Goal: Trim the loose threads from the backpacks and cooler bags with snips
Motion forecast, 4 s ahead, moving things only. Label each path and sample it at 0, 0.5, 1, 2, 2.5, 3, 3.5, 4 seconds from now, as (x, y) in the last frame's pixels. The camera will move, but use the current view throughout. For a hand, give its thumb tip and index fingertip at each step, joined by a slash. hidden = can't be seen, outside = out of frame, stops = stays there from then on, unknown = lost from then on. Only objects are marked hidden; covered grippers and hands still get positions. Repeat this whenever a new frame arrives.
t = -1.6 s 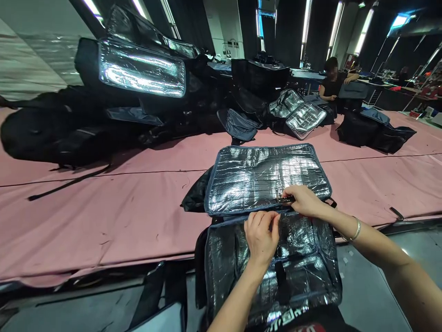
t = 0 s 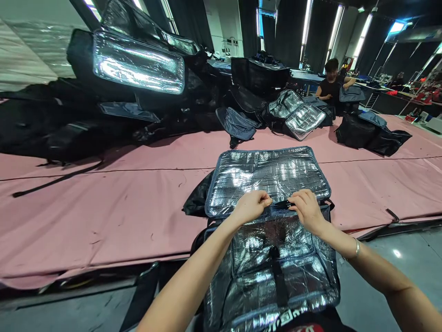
black cooler backpack with foil and gray lining: (269, 231) (270, 231) (271, 232) (268, 223) (270, 221) (270, 219) (272, 225) (276, 226)
red-handled thread snips: (285, 205) (283, 203) (285, 204) (296, 228) stops
left hand: (270, 201)/(267, 207) (270, 200)/(267, 207) (272, 200)/(268, 206) (262, 221)/(264, 220) (277, 208)/(276, 214) (274, 211)/(272, 219) (253, 212)/(257, 216) (200, 218)/(201, 220)
right hand: (293, 203)/(289, 202) (289, 203)/(286, 203) (289, 203)/(286, 204) (289, 208)/(287, 215) (291, 209)/(287, 215) (284, 207)/(287, 216) (284, 209)/(290, 218) (285, 212)/(290, 218)

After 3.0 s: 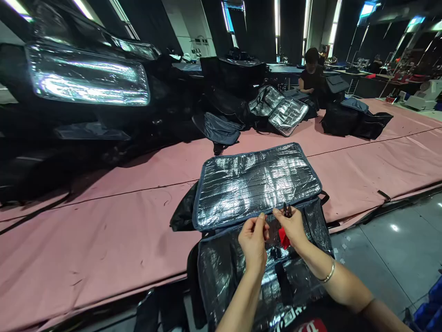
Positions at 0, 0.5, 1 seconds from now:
black cooler backpack with foil and gray lining: (261, 224) (263, 230) (269, 231)
left hand: (264, 215)/(264, 223) (241, 221)/(247, 223) (183, 238)/(186, 239)

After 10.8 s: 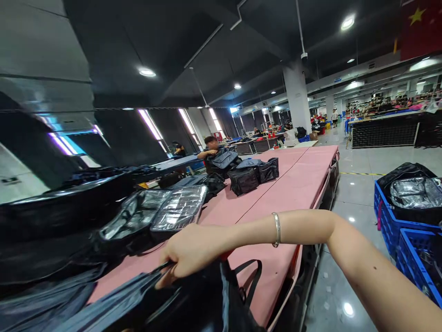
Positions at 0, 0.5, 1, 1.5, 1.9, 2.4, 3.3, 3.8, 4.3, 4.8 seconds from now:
black cooler backpack with foil and gray lining: (186, 302) outside outside outside outside outside hidden hidden hidden outside
red-handled thread snips: (164, 267) (178, 253) (188, 243) (171, 256) outside outside hidden hidden outside outside

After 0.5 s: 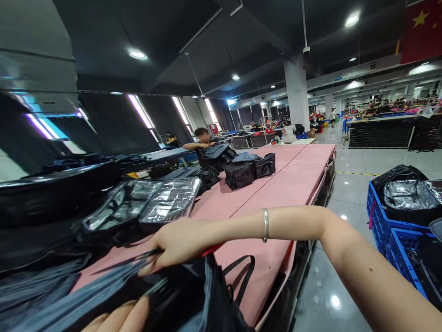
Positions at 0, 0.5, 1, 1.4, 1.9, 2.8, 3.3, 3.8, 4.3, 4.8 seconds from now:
red-handled thread snips: (169, 247) (180, 236) (162, 249) outside outside hidden hidden outside outside outside

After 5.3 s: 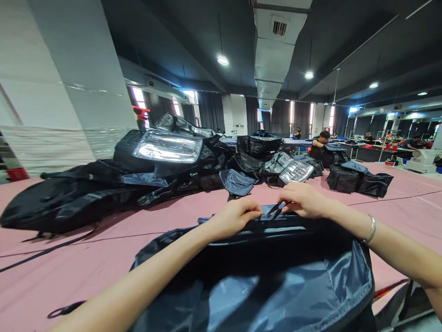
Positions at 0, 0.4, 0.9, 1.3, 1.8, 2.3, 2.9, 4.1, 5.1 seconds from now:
black cooler backpack with foil and gray lining: (259, 275) (260, 270) (277, 258) (256, 278) (258, 277) (263, 277) (261, 276) (246, 228) (259, 256)
red-handled thread snips: (276, 210) (281, 209) (279, 209) (269, 211) (273, 206) (285, 208) (284, 210) hidden (303, 307)
left hand: (260, 213)/(258, 221) (261, 213)/(260, 220) (264, 214)/(259, 221) (257, 213)/(255, 222) (257, 211)/(261, 214) (265, 223)/(264, 224) (269, 224)/(267, 230) (246, 234)/(256, 231) (275, 310)/(277, 314)
right hand: (281, 210)/(281, 206) (283, 211)/(282, 206) (282, 212)/(282, 210) (271, 212)/(271, 208) (276, 205)/(278, 205) (288, 207)/(289, 205) (289, 205)/(292, 206) (303, 225)/(295, 222) (298, 279)/(306, 299)

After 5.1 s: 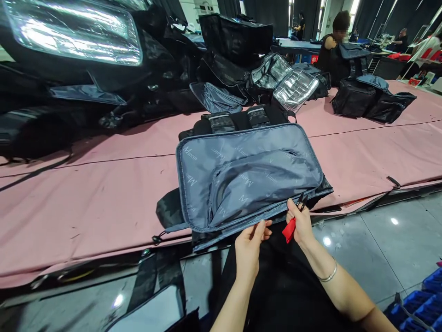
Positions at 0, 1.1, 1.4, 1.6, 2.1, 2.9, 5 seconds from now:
black cooler backpack with foil and gray lining: (245, 180) (246, 177) (247, 177) (247, 178) (248, 177) (248, 176) (232, 181)
red-handled thread snips: (294, 219) (288, 225) (297, 222) (296, 222) (287, 225) (284, 222) (317, 217)
left hand: (266, 222)/(268, 222) (272, 218)/(270, 217) (272, 217)/(271, 216) (272, 217)/(270, 216) (270, 217)/(270, 217) (268, 212)/(270, 208) (250, 262)/(243, 255)
right hand: (290, 200)/(297, 213) (285, 227)/(286, 222) (292, 221)/(294, 219) (292, 223)/(293, 221) (283, 227)/(285, 223) (280, 224)/(281, 222) (313, 205)/(315, 210)

